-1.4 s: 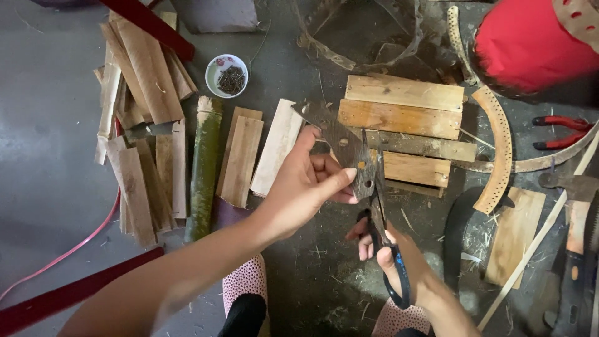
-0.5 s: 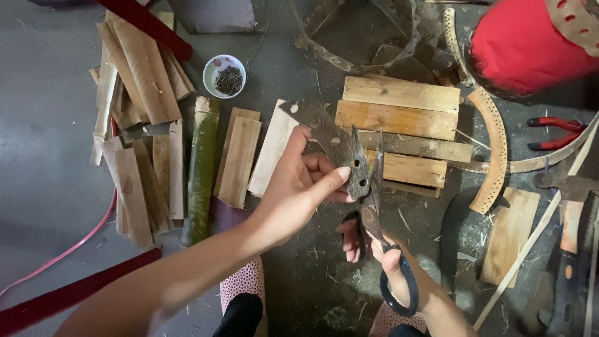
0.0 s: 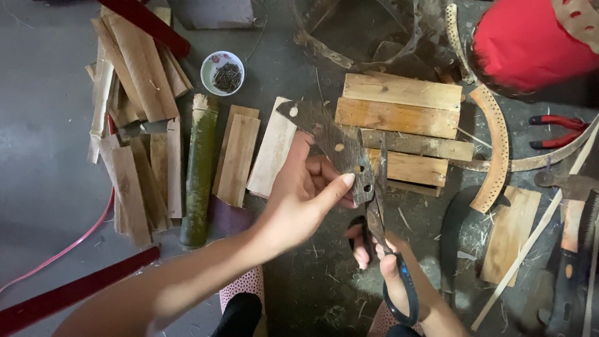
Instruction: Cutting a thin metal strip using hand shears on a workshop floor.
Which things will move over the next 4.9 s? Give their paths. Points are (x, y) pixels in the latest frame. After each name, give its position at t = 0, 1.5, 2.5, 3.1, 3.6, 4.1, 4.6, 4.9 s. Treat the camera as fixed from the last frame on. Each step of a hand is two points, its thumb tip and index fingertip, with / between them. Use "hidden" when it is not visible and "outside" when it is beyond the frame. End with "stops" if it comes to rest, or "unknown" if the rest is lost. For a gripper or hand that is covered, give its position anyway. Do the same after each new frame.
curved perforated strip: (335, 145) (339, 151) (343, 159) (340, 158) (342, 164) stops
black-handled shears: (376, 225) (373, 232) (375, 230) (374, 232) (373, 234) stops
left hand: (348, 184)/(333, 133) (344, 189)/(339, 145) (345, 196)/(338, 150) (339, 185)/(341, 145) (343, 192)/(345, 154) (342, 196)/(349, 158) (341, 194)/(348, 162) (341, 192)/(344, 164)
right hand: (391, 252)/(346, 234) (378, 253)/(356, 252) (380, 247)/(353, 249) (380, 252)/(354, 249) (383, 251)/(352, 253) (384, 256)/(353, 248) (374, 260)/(361, 261) (372, 261)/(361, 259)

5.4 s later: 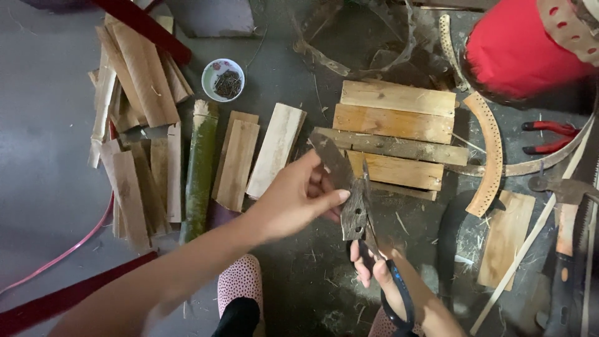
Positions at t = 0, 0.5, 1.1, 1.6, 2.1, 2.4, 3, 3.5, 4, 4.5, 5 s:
curved perforated strip: (343, 181) (344, 179) (346, 183) (348, 185) (345, 188) (345, 190) (302, 126) (266, 101) (270, 115) (278, 124) (281, 137)
black-handled shears: (371, 243) (370, 242) (371, 244) (372, 242) (367, 240) (367, 238) (399, 217) (334, 261) (321, 267) stops
left hand: (338, 194)/(342, 175) (337, 193)/(341, 171) (341, 198)/(344, 175) (342, 201)/(345, 178) (338, 202)/(341, 181) (338, 206)/(343, 184) (296, 135)/(294, 122) (264, 108)/(260, 95) (270, 121)/(267, 110) (276, 128)/(270, 115) (280, 143)/(278, 131)
right hand: (380, 260)/(349, 260) (369, 264)/(358, 267) (369, 262)/(354, 265) (368, 257)/(355, 261) (366, 253)/(352, 262) (371, 248)/(344, 256) (414, 232)/(374, 247) (327, 282)/(354, 280) (338, 290)/(353, 281) (317, 230)/(309, 213) (318, 221)/(319, 213)

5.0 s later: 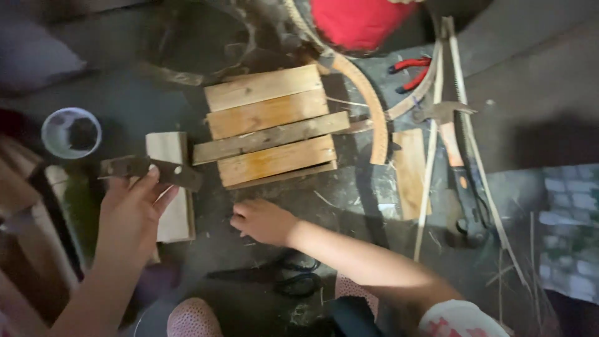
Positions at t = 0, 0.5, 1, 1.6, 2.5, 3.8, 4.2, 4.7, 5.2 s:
curved perforated strip: (153, 169) (137, 168) (122, 156) (116, 154) (231, 176) (240, 218) (211, 181) (171, 162) (92, 141)
left hand: (152, 177)/(146, 165) (151, 177)/(135, 162) (138, 162)/(108, 138) (126, 162)/(100, 140) (227, 197)/(217, 172) (185, 192)/(237, 221) (209, 200)/(213, 191) (183, 181)/(173, 169) (119, 164)/(100, 146)
right hand: (243, 231)/(241, 222) (439, 154)/(443, 152) (278, 181)/(286, 137) (211, 192)/(213, 176) (275, 212)/(269, 207) (274, 216)/(269, 208) (277, 240)/(278, 217) (307, 264)/(297, 249) (313, 302)/(299, 279)

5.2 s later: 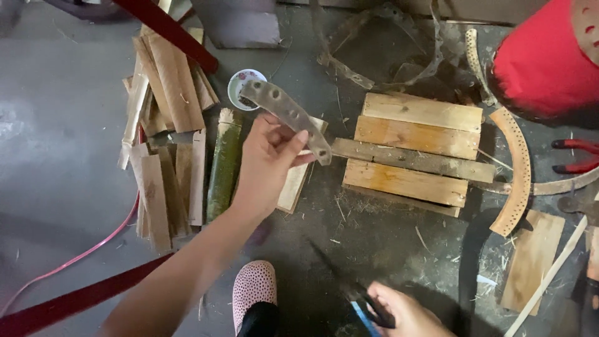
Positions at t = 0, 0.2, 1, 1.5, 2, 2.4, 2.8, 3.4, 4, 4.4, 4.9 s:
curved perforated strip: (292, 114) (295, 117) (352, 168) (353, 173) (349, 173) (348, 176) (348, 175) (342, 177) (340, 175) (339, 169) (348, 177)
black-handled shears: (354, 292) (393, 279) (388, 259) (386, 257) (383, 262) (382, 259) (385, 262) (385, 265) (382, 258) (382, 259) (382, 248)
left hand: (303, 140)/(292, 120) (306, 141)/(297, 123) (356, 193)/(353, 176) (354, 201)/(351, 184) (354, 199)/(346, 184) (355, 202)/(348, 186) (353, 198)/(346, 184) (345, 197)/(339, 185) (341, 194)/(335, 181) (340, 191)/(335, 181) (346, 198)/(345, 184)
right hand: (373, 333)/(367, 304) (387, 314)/(384, 312) (402, 282)/(367, 262) (400, 281)/(365, 262) (398, 286)/(362, 262) (399, 290)/(360, 281) (393, 291)/(372, 286) (389, 285)/(368, 286) (382, 276)/(365, 282) (378, 276)/(365, 285) (378, 269)/(364, 277)

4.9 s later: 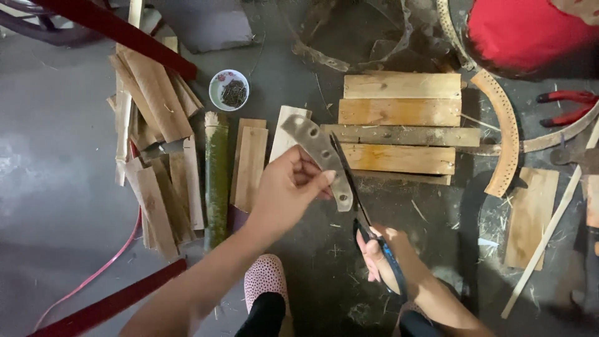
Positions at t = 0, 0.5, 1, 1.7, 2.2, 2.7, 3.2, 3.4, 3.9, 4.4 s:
curved perforated strip: (325, 156) (314, 149) (320, 154) (323, 161) (324, 165) stops
left hand: (326, 177)/(323, 164) (320, 172)/(316, 159) (325, 178)/(321, 165) (326, 186)/(324, 172) (327, 189)/(324, 180) (328, 193)/(327, 183) stops
right hand: (368, 242)/(360, 253) (385, 250)/(349, 250) (381, 253)/(350, 255) (373, 253)/(354, 251) (383, 245)/(353, 247) (372, 245)/(350, 250) (366, 248)/(356, 254) (362, 245)/(357, 254) (362, 243)/(351, 245) (359, 240)/(360, 248)

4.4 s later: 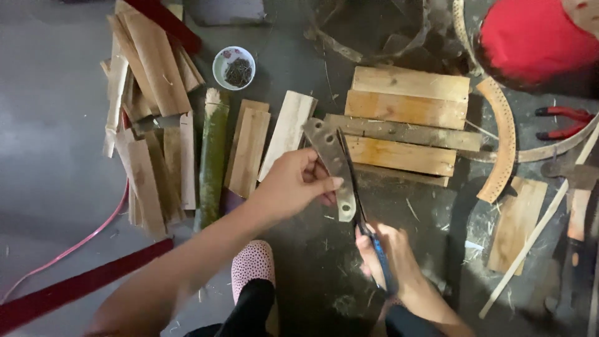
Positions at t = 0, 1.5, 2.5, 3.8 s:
curved perforated strip: (336, 164) (346, 165) (369, 180) (361, 230)
black-handled shears: (363, 223) (346, 251) stops
left hand: (334, 188)/(334, 180) (337, 168)/(337, 169) (335, 164)/(336, 162) (358, 232)/(352, 236)
right hand: (358, 238)/(356, 246) (378, 228)/(377, 224) (399, 215)/(392, 214) (370, 232)/(364, 240)

